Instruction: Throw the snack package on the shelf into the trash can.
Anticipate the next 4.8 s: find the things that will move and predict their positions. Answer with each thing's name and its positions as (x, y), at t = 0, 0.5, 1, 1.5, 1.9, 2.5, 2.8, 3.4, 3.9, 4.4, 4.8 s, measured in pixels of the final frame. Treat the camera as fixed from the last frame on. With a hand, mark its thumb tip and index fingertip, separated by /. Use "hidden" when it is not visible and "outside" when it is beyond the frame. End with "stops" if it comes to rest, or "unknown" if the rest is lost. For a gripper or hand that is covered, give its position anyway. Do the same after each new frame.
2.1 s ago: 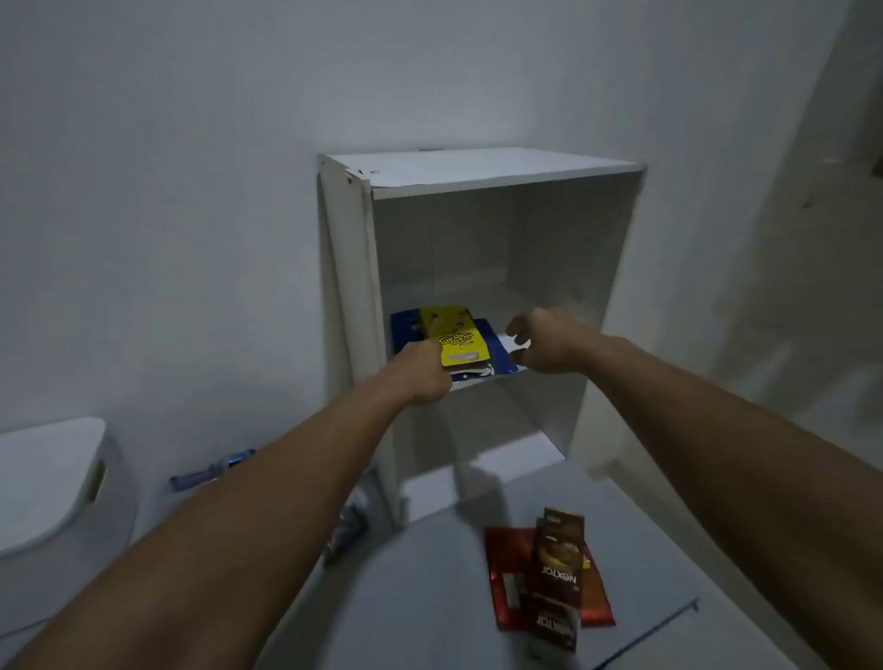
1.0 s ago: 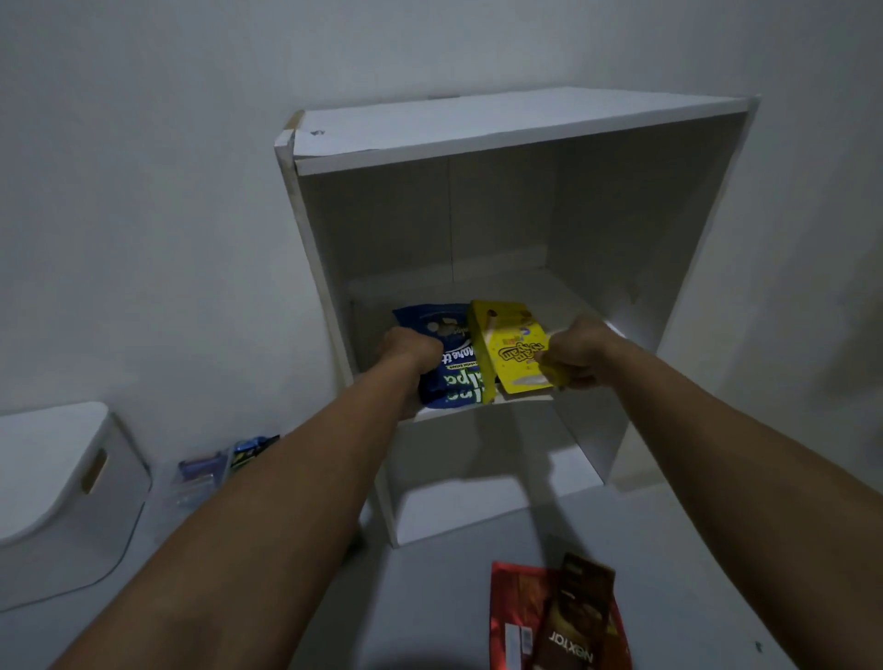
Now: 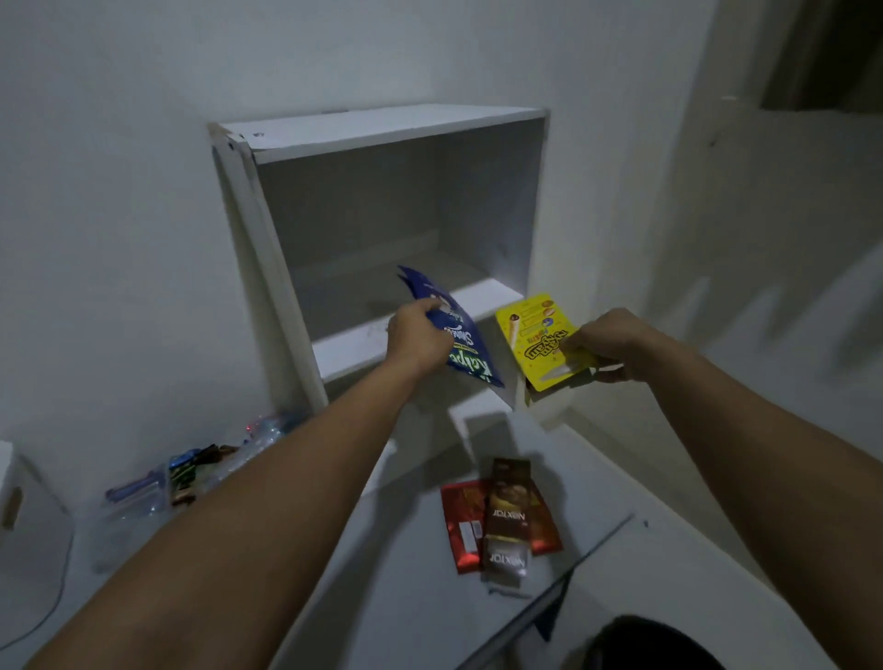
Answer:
blue Kalpa snack pouch: (455, 329) (600, 527) (631, 645) outside stops
yellow snack box: (544, 343) (679, 575) outside outside stops
red snack pouch: (494, 522) (494, 522) (494, 522) (494, 522) (494, 522) (494, 522) (474, 517) (483, 524) (591, 555) (642, 667) outside
brown Nextar box: (508, 522) (508, 522) (508, 522) (508, 522) (508, 522) (508, 522) (506, 512) (536, 517) (676, 549) outside outside
left hand: (438, 340)/(436, 302) (601, 550)/(605, 513) (647, 653)/(649, 633) outside/(647, 647) (666, 625)/(642, 585) (506, 504)/(503, 503) (460, 518)/(448, 506) (480, 512)/(441, 482) (576, 532)/(572, 518) (660, 639)/(653, 634) (642, 669)/(640, 664)
right hand: (561, 348)/(579, 344) (722, 577)/(744, 591) outside outside (718, 631)/(740, 652) (554, 516)/(571, 516) (485, 519)/(524, 511) (523, 526)/(559, 513) (666, 560)/(708, 556) outside outside

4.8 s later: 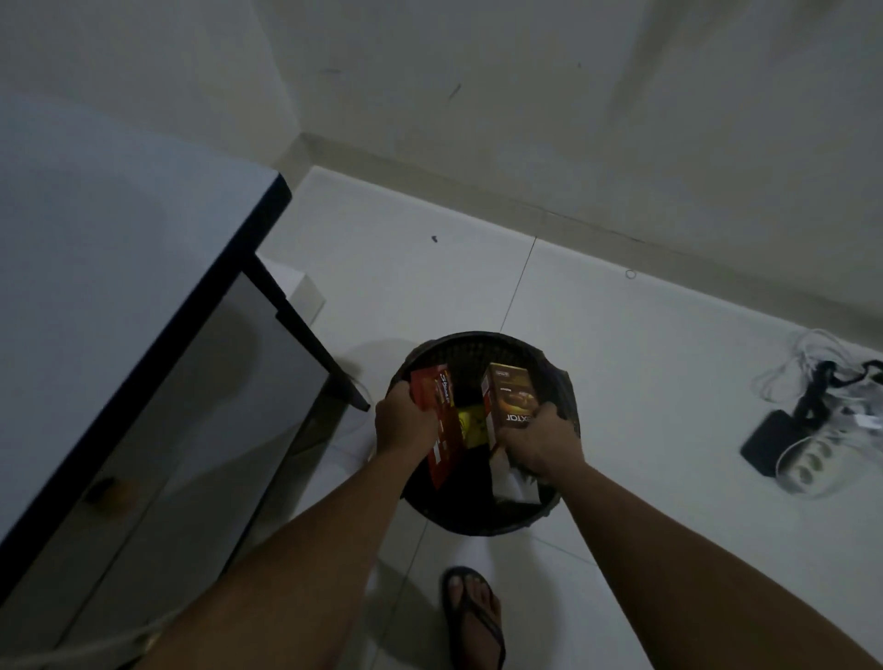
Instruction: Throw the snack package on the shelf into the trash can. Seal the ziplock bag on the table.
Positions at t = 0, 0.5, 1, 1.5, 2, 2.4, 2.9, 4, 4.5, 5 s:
red snack pouch: (437, 421) (458, 444) (458, 444) (458, 444) hidden hidden hidden hidden hidden hidden
brown Nextar box: (510, 426) (487, 448) (487, 448) (487, 448) hidden hidden hidden hidden hidden hidden
left hand: (429, 408)/(426, 402) (445, 403)/(410, 390) unknown
right hand: (497, 425)/(537, 411) (504, 400)/(531, 389) (60, 205)/(252, 157) unknown

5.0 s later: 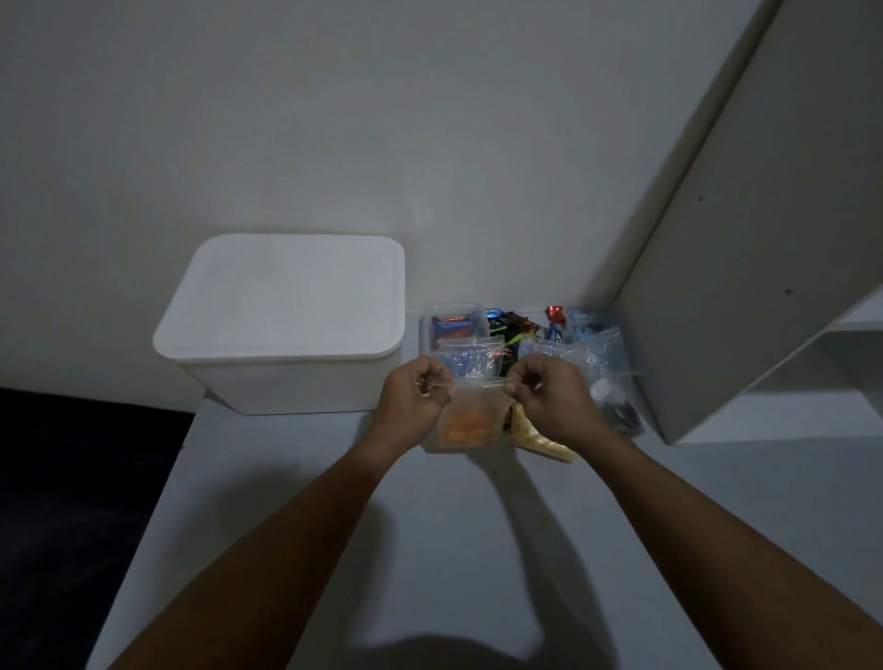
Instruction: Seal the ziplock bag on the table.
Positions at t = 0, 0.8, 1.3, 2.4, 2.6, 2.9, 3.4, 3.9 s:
ziplock bag of orange snacks: (469, 416) (469, 411) (473, 410) (472, 401) (474, 400) (483, 393) (476, 402) (468, 411)
left hand: (451, 388)/(451, 382) (467, 381)/(468, 374) (470, 381)/(465, 372) (457, 367)/(455, 365) (454, 363)/(450, 357) (466, 343)/(461, 373) (473, 369)/(475, 372) (468, 374)/(471, 377)
right hand: (507, 384)/(510, 389) (487, 384)/(488, 382) (493, 380)/(495, 377) (506, 373)/(505, 366) (506, 374)/(505, 371) (509, 375)/(509, 371) (497, 378)/(493, 377) (488, 381)/(489, 391)

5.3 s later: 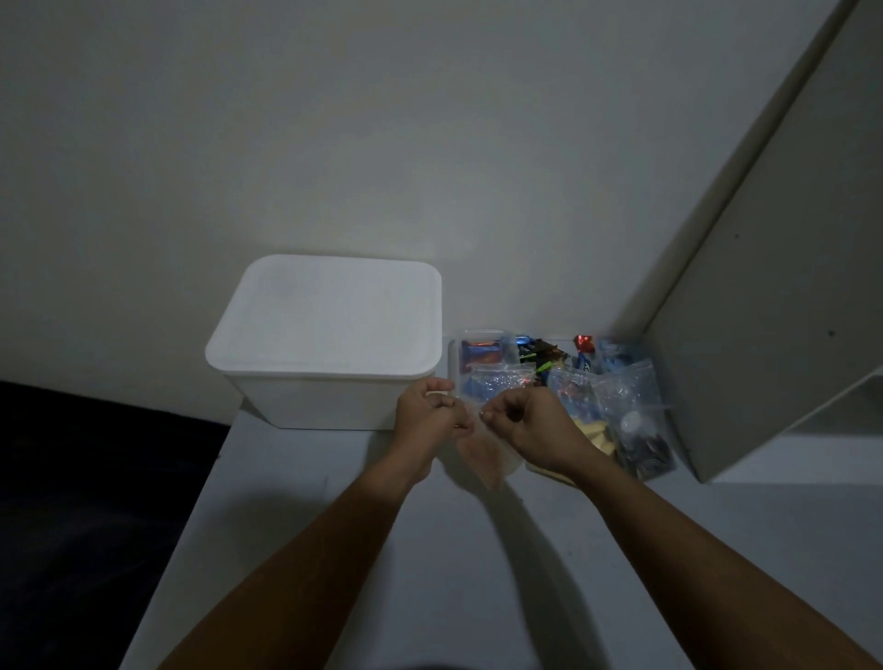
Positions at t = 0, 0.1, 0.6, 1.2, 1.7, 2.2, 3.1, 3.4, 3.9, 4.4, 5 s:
ziplock bag of orange snacks: (484, 446) (482, 446) (455, 440) (467, 447) (429, 441) (427, 411) (475, 449) stops
ziplock bag of small golden crackers: (498, 385) (498, 385) (498, 385) (498, 385) (498, 385) (497, 415) (512, 437) (508, 439) (514, 396) (516, 373) (526, 375)
left hand: (466, 420)/(455, 392) (467, 423)/(455, 392) (431, 401)/(435, 395) (456, 420)/(456, 416) (406, 424)/(406, 422) (411, 424)/(405, 429) (489, 440)/(493, 427) (496, 407)/(491, 403) (500, 362)/(497, 361) (496, 334)/(493, 330) (531, 336)/(527, 332)
right hand: (485, 412)/(480, 422) (487, 412)/(481, 422) (482, 416)/(470, 411) (491, 420)/(482, 415) (466, 414)/(463, 403) (513, 390)/(521, 362) (551, 422)/(539, 403) (568, 404)/(553, 393) (563, 376)/(572, 352) (570, 344)/(606, 328) (555, 339)/(577, 307)

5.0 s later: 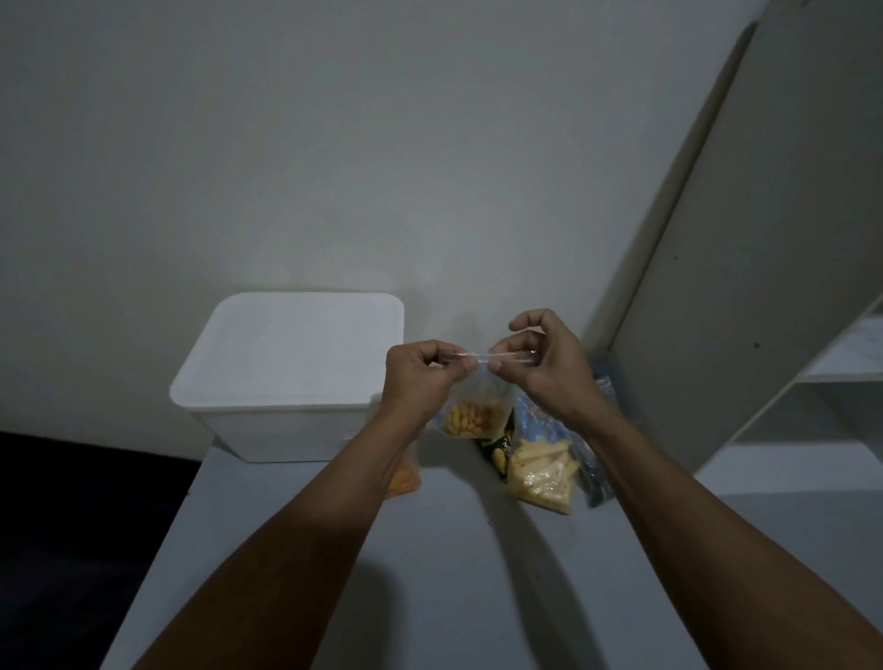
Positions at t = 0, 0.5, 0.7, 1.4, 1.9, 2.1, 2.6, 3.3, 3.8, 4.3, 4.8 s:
ziplock bag of small golden crackers: (476, 398) (484, 409) (484, 403) (479, 410) (475, 407) (482, 409) (476, 425) (440, 486) (393, 483) (408, 457) (419, 480)
ziplock bag of dark cookies: (595, 463) (595, 463) (595, 463) (595, 463) (595, 463) (595, 463) (595, 463) (595, 463) (595, 463) (595, 463) (607, 432)
left hand: (472, 361)/(468, 357) (468, 369)/(467, 362) (473, 374)/(472, 366) (474, 367)/(467, 359) (455, 368)/(454, 358) (454, 367)/(440, 361) (462, 385)/(465, 389) (424, 464)/(430, 454) (363, 481)/(371, 471) (412, 456)/(412, 462) (548, 435)/(551, 434)
right hand: (493, 363)/(512, 331) (492, 371)/(505, 340) (492, 371)/(512, 348) (504, 372)/(517, 344) (527, 370)/(533, 357) (532, 367)/(539, 352) (508, 395)/(516, 375) (468, 431)/(467, 413) (427, 446)/(423, 450) (487, 428)/(488, 418) (613, 404)/(610, 390)

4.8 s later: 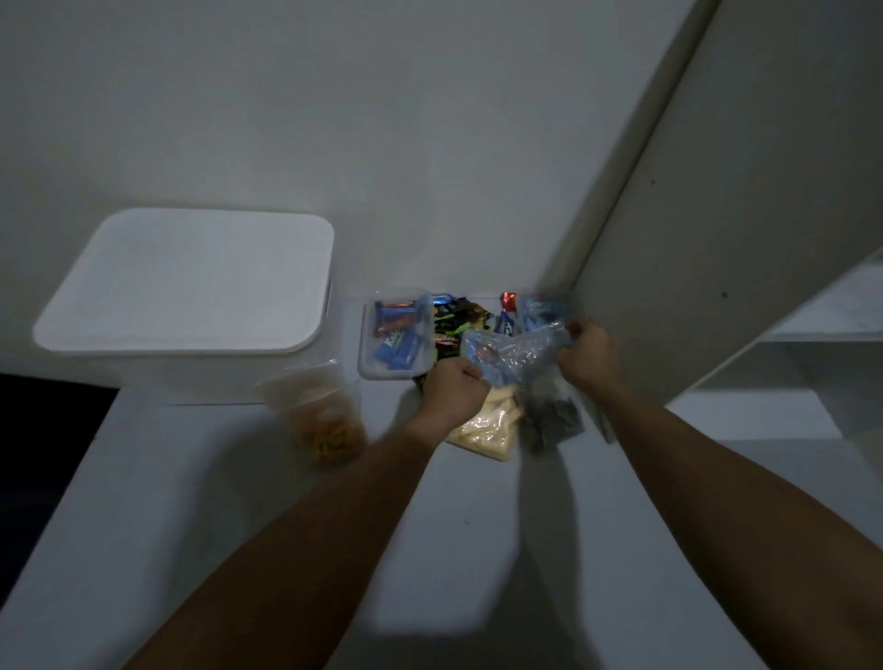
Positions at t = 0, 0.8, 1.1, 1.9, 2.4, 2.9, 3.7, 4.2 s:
ziplock bag of dark cookies: (545, 387) (599, 396) (572, 439) (299, 484) hidden hidden hidden hidden
left hand: (485, 386)/(489, 384) (518, 379)/(510, 365) (508, 355)/(507, 346) (430, 300)/(427, 295) (423, 286)/(421, 279) (429, 295)/(424, 292) (422, 303)/(419, 298) (396, 289)/(395, 285)
right hand: (562, 351)/(562, 336) (605, 362)/(600, 361) (608, 349)/(606, 350) (527, 295)/(532, 284) (485, 288)/(509, 260) (462, 298)/(492, 262) (441, 305)/(468, 276) (466, 308)/(486, 267)

